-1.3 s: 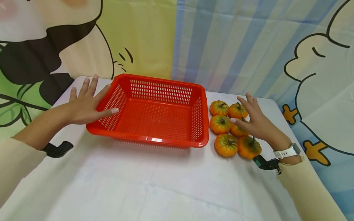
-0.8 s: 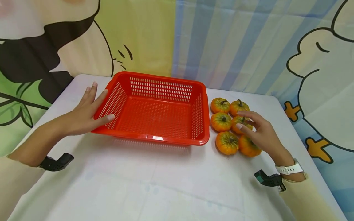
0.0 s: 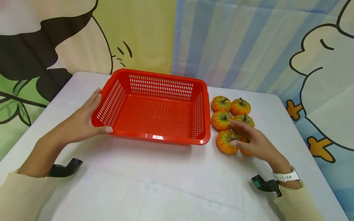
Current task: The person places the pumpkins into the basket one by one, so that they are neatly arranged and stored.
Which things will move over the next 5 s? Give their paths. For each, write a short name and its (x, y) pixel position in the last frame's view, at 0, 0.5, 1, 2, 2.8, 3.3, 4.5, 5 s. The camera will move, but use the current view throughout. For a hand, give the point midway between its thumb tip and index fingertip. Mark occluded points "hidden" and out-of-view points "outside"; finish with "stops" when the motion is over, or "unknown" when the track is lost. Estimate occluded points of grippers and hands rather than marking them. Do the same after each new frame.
small orange pumpkin: (227, 142) (228, 141) (227, 141) (225, 139) (231, 128) (227, 118) (199, 94) (188, 83)
right hand: (230, 133) (228, 139) (227, 139) (226, 137) (233, 126) (232, 116) (202, 90) (191, 79)

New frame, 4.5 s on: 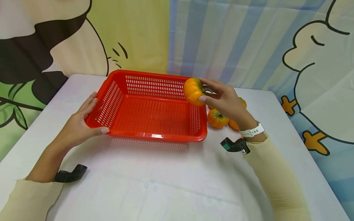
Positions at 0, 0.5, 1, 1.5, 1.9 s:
small orange pumpkin: (194, 91) (183, 81) (170, 70) (156, 72) (144, 75)
right hand: (198, 88) (186, 77) (172, 67) (157, 68) (144, 72)

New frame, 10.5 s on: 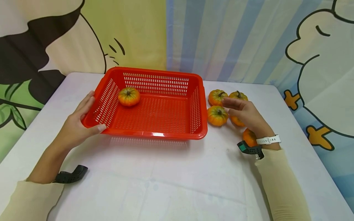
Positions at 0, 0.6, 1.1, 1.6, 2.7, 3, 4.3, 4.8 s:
small orange pumpkin: (217, 115) (215, 116) (215, 116) (216, 113) (219, 103) (221, 100) (212, 89) (199, 85)
right hand: (223, 106) (218, 112) (218, 112) (220, 109) (224, 100) (227, 96) (220, 85) (207, 81)

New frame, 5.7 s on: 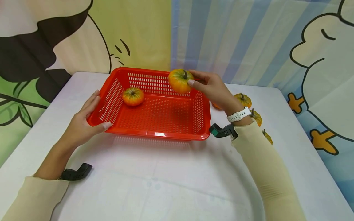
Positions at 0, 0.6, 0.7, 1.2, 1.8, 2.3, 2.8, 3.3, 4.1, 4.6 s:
small orange pumpkin: (181, 81) (173, 74) (169, 75) (160, 81) (155, 91) (157, 96) (159, 98) (157, 100) (153, 99) (153, 99)
right hand: (186, 77) (177, 70) (173, 71) (163, 75) (156, 85) (156, 91) (158, 94) (159, 93) (160, 94) (163, 86)

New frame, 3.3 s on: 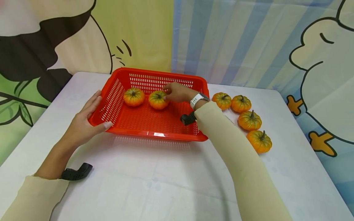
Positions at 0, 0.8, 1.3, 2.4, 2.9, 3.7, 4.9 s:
right hand: (160, 94) (161, 94) (164, 87) (171, 80) (181, 80) (202, 81) (228, 85)

